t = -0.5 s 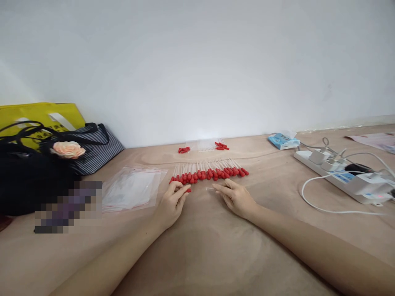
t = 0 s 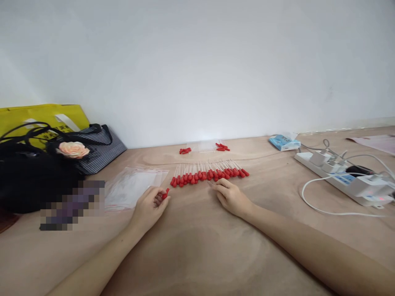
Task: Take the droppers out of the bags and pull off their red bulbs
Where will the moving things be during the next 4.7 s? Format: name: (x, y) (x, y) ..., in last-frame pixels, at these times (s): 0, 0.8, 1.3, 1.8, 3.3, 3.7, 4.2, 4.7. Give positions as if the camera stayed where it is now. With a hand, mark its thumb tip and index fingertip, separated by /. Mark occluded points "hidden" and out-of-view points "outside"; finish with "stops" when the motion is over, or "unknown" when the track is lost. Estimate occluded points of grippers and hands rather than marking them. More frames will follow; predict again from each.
clear glass dropper tube: (213, 187) (212, 195) stops
red dropper bulb: (173, 181) (173, 181) (174, 180) (193, 192) (207, 202) (206, 201) (190, 192) (165, 194)
clear glass dropper tube: (175, 171) (175, 171) (177, 170) (207, 184) (215, 202) (214, 202) (218, 190) (218, 188)
left hand: (169, 197)/(166, 196) (174, 184)/(171, 180) (182, 179)/(178, 180) (189, 197)/(189, 195) (205, 204)/(209, 202) (202, 203)/(208, 202) (187, 194)/(192, 187) (166, 197)/(164, 194)
right hand: (219, 192)/(210, 193) (220, 193)/(219, 191) (222, 195)/(220, 196) (221, 195)/(216, 179) (216, 202)/(209, 201) (216, 202)/(211, 200) (223, 191)/(217, 185) (224, 190)/(220, 190)

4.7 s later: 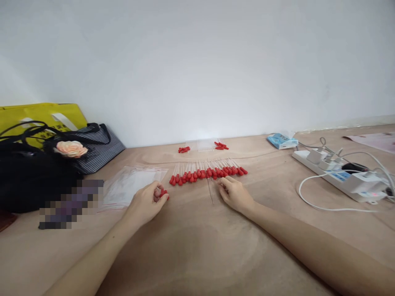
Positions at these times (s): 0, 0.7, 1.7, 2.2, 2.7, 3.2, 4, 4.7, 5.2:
red dropper bulb: (172, 180) (172, 180) (175, 178) (177, 181) (202, 195) (205, 198) (205, 199) (170, 180) (166, 187)
clear glass dropper tube: (175, 169) (175, 169) (183, 172) (188, 174) (213, 195) (212, 197) (212, 198) (219, 182) (215, 189)
left hand: (165, 195)/(163, 193) (170, 192)/(167, 189) (186, 175)/(180, 179) (182, 182)/(180, 182) (200, 198)/(199, 196) (206, 199)/(210, 192) (202, 201)/(207, 199) (172, 182)/(175, 172) (175, 187)/(169, 186)
right hand: (223, 188)/(218, 188) (209, 198)/(211, 189) (216, 187)/(217, 192) (219, 186)/(218, 171) (214, 198)/(210, 193) (214, 198)/(209, 195) (217, 198)/(213, 200) (227, 187)/(219, 184) (220, 191)/(215, 189)

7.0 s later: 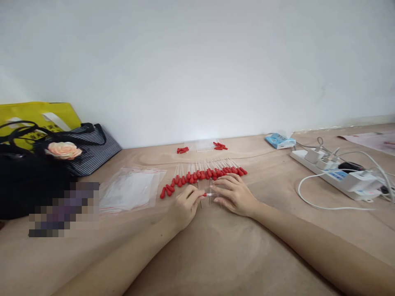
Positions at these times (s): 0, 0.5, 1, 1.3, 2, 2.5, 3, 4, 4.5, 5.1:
red dropper bulb: (204, 195) (205, 196) (206, 200) (206, 200) (171, 171) (160, 186) stops
clear glass dropper tube: (212, 194) (213, 195) (213, 199) (213, 200) (218, 181) (221, 188) hidden hidden hidden hidden
red dropper bulb: hidden hidden (173, 182) (173, 182) (173, 182) (173, 182) (173, 182) (168, 175) (200, 191) (208, 195)
clear glass dropper tube: hidden hidden hidden hidden hidden (175, 170) (175, 170) (172, 161) (212, 189) (214, 196)
left hand: (201, 197)/(205, 194) (205, 198)/(209, 189) (204, 201)/(207, 199) (202, 200)/(207, 199) (170, 176)/(173, 171) (167, 181)/(160, 183) (164, 180)/(159, 184) (170, 169)/(166, 177) (201, 193)/(199, 192) (206, 198)/(205, 200)
right hand: (216, 201)/(211, 190) (216, 197)/(210, 193) (215, 200)/(211, 200) (216, 200)/(213, 200) (227, 187)/(219, 181) (227, 190)/(220, 190) (221, 196)/(217, 197) (220, 188)/(221, 188) (218, 194)/(214, 177) (215, 198)/(208, 191)

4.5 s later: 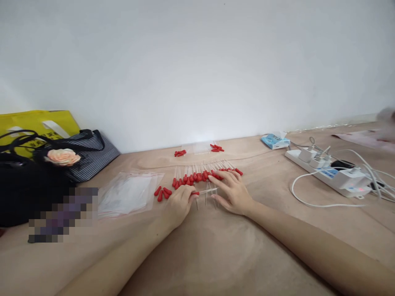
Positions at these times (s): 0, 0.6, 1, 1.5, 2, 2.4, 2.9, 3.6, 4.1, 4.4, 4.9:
red dropper bulb: (195, 193) (203, 197) (203, 198) (203, 199) (201, 200) (179, 181) (161, 188) stops
clear glass dropper tube: (208, 191) (210, 197) (209, 198) (210, 199) (208, 199) (214, 182) (218, 189) hidden hidden hidden hidden
red dropper bulb: (174, 183) (174, 183) (174, 183) (174, 183) (174, 183) (174, 183) (174, 183) (174, 183) (179, 179) (197, 197) (200, 199)
clear glass dropper tube: hidden hidden (175, 172) (175, 172) (175, 172) (175, 172) (175, 172) (176, 172) (185, 172) (207, 196) (207, 198)
left hand: (196, 195)/(195, 194) (201, 200)/(201, 202) (202, 200)/(205, 192) (202, 200)/(206, 197) (196, 199)/(204, 198) (177, 183)/(180, 179) (165, 184)/(160, 183) (178, 182)/(175, 190) (181, 180)/(181, 181) (199, 199)/(197, 199) (202, 201)/(203, 193)
right hand: (214, 196)/(209, 179) (210, 200)/(204, 193) (212, 199)/(204, 195) (212, 198)/(206, 198) (213, 199)/(209, 200) (222, 187)/(216, 180) (225, 190)/(217, 190) (219, 192)/(214, 190) (220, 186)/(215, 179) (214, 197)/(209, 184) (210, 200)/(205, 197)

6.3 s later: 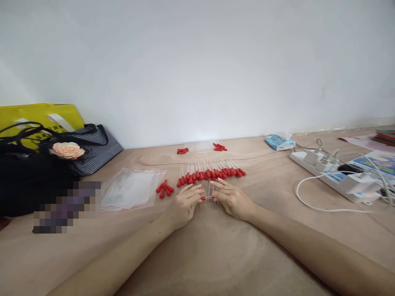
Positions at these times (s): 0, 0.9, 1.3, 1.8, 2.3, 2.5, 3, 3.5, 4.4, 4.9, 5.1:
red dropper bulb: (202, 199) (164, 176) (165, 185) hidden hidden hidden (172, 182) stops
clear glass dropper tube: (210, 198) (225, 182) (220, 190) hidden hidden hidden hidden hidden hidden hidden hidden
red dropper bulb: (179, 183) (179, 183) (179, 183) (179, 183) (176, 181) (170, 177) (201, 194) (201, 196) (205, 199) (181, 194) (178, 182)
clear glass dropper tube: (180, 172) (180, 172) (180, 172) (180, 172) (178, 171) (177, 169) (212, 191) (212, 195) (213, 199) (224, 187) (220, 184)
left hand: (198, 199)/(205, 199) (164, 178)/(164, 170) (174, 181)/(170, 182) (179, 186)/(174, 183) (178, 183)/(175, 185) (172, 177)/(171, 179) (195, 195)/(198, 194) (202, 203)/(206, 190) (204, 200)/(208, 199) (184, 194)/(188, 194) (174, 186)/(179, 180)
right hand: (219, 197)/(211, 200) (231, 187)/(225, 185) (226, 191)/(222, 194) (215, 195)/(217, 188) (219, 195)/(217, 188) (219, 192)/(218, 186) (216, 197)/(210, 183) (214, 198)/(209, 195) (217, 199)/(210, 199) (227, 188)/(221, 188) (225, 187)/(219, 182)

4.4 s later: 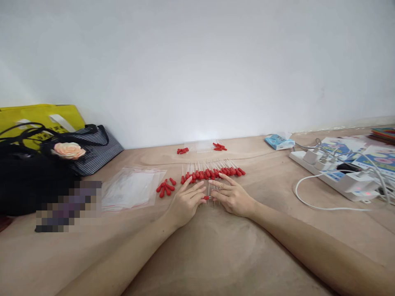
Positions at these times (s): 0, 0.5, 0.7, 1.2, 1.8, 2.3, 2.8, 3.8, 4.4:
red dropper bulb: (205, 198) (181, 193) (178, 182) (163, 184) hidden hidden hidden hidden hidden
clear glass dropper tube: (212, 198) (224, 186) (220, 183) (225, 188) hidden hidden hidden hidden hidden
red dropper bulb: (183, 180) (183, 180) (183, 180) (183, 180) (184, 181) (188, 180) (193, 186) (206, 199) (205, 201)
clear glass dropper tube: (183, 170) (183, 170) (183, 170) (183, 170) (184, 170) (185, 169) (203, 177) (212, 198) (212, 200)
left hand: (204, 199)/(207, 198) (184, 193)/(188, 193) (174, 185)/(179, 180) (171, 182)/(167, 179) (189, 184)/(189, 178) (193, 180)/(194, 178) (188, 194)/(194, 191) (204, 201)/(210, 193) (200, 202)/(207, 201)
right hand: (217, 198)/(210, 198) (227, 188)/(221, 187) (225, 187)/(219, 182) (233, 188)/(226, 186) (225, 191)/(221, 190) (221, 193)/(220, 189) (226, 186)/(224, 170) (216, 199)/(208, 196) (217, 198)/(210, 199)

